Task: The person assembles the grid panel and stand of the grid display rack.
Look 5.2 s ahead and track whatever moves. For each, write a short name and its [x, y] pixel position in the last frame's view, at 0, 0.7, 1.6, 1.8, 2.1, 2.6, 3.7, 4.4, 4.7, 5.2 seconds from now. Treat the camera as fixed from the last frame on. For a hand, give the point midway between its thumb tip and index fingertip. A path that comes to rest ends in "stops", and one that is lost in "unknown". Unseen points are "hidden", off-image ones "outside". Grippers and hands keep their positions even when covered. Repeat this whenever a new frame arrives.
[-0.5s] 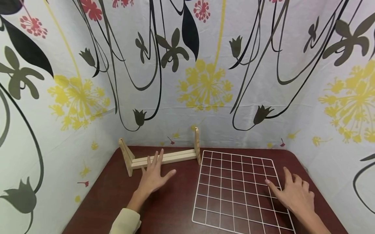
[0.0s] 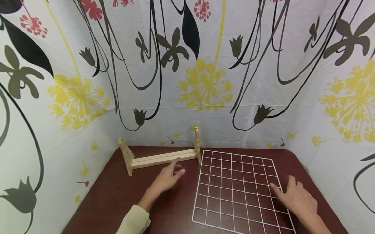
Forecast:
white wire grid panel: [239, 187] [239, 187] [239, 187] [239, 188] [240, 187] [240, 187] [239, 188] [240, 187] [241, 183] [240, 179]
left hand: [185, 163] [199, 165] [206, 173] [206, 173] [204, 176] [203, 176] [204, 176] [203, 176] [204, 172] [202, 168]
right hand: [284, 181] [288, 189] [286, 196] [286, 196] [286, 197] [285, 198] [286, 200] [287, 200] [288, 198] [290, 189]

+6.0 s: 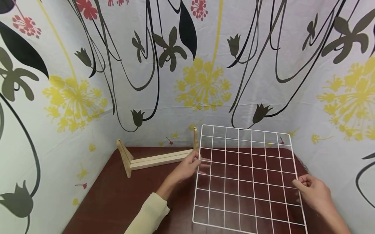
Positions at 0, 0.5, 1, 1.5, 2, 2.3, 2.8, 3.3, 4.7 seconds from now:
white wire grid panel: [246, 173] [240, 170] [235, 170] [232, 168] [230, 168] [229, 167] [227, 165] [224, 164] [224, 160]
left hand: [204, 161] [199, 157] [199, 153] [195, 154] [191, 153] [190, 153] [186, 152] [183, 153] [181, 150]
right hand: [299, 182] [293, 177] [288, 176] [287, 174] [285, 171] [284, 170] [284, 168] [284, 168] [223, 157]

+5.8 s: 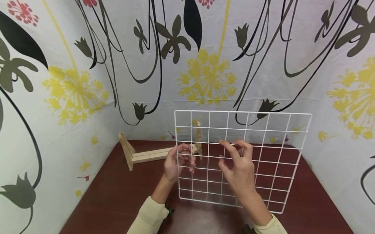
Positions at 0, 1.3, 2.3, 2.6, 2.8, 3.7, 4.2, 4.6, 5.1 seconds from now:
white wire grid panel: [231, 163] [235, 163] [238, 163] [239, 163] [240, 164] [243, 162] stops
wooden rack stand: [165, 153] [165, 153] [165, 153] [167, 154] [168, 154] [176, 151] [189, 150] [200, 150] [211, 151]
left hand: [188, 149] [163, 142] [123, 131] [126, 133] [127, 134] [138, 130] [153, 127] [165, 127] [176, 127]
right hand: [225, 150] [228, 151] [228, 153] [229, 153] [231, 153] [234, 151] stops

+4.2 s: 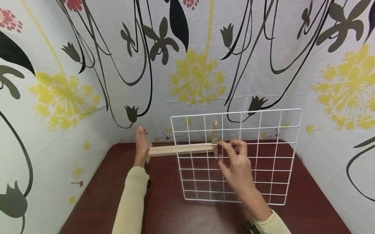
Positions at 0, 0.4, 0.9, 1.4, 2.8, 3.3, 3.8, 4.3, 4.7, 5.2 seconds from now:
white wire grid panel: [232, 160] [232, 161] [232, 158] [234, 155] [219, 123] [218, 109] [207, 101] [205, 101] stops
wooden rack stand: [181, 150] [192, 149] [202, 149] stops
left hand: [146, 129] [158, 128] [169, 127] stops
right hand: [225, 150] [224, 151] [226, 149] [228, 147] [209, 117] [208, 102] [198, 95] [194, 96] stops

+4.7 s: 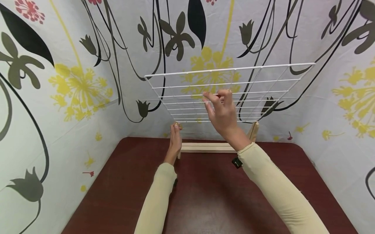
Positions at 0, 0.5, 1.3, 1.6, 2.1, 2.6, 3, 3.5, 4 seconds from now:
white wire grid panel: [220, 102] [221, 103] [222, 101] [221, 98] [220, 98] [220, 93] stops
left hand: [181, 124] [181, 125] [181, 124] [181, 125] [181, 125] [181, 125] [182, 125] [179, 123] [178, 87]
right hand: [208, 96] [210, 96] [211, 95] [212, 93] [214, 92] [212, 88] [210, 91] stops

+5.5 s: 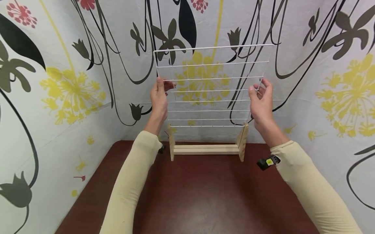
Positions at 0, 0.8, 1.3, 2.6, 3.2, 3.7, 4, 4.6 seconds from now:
white wire grid panel: [210, 92] [209, 95] [209, 99] [208, 106] [208, 108] stops
left hand: [168, 79] [171, 82] [171, 85] [172, 89] [172, 92] [172, 95] stops
right hand: [260, 82] [257, 89] [256, 92] [255, 97] [255, 99] [256, 100] [255, 102] [253, 104]

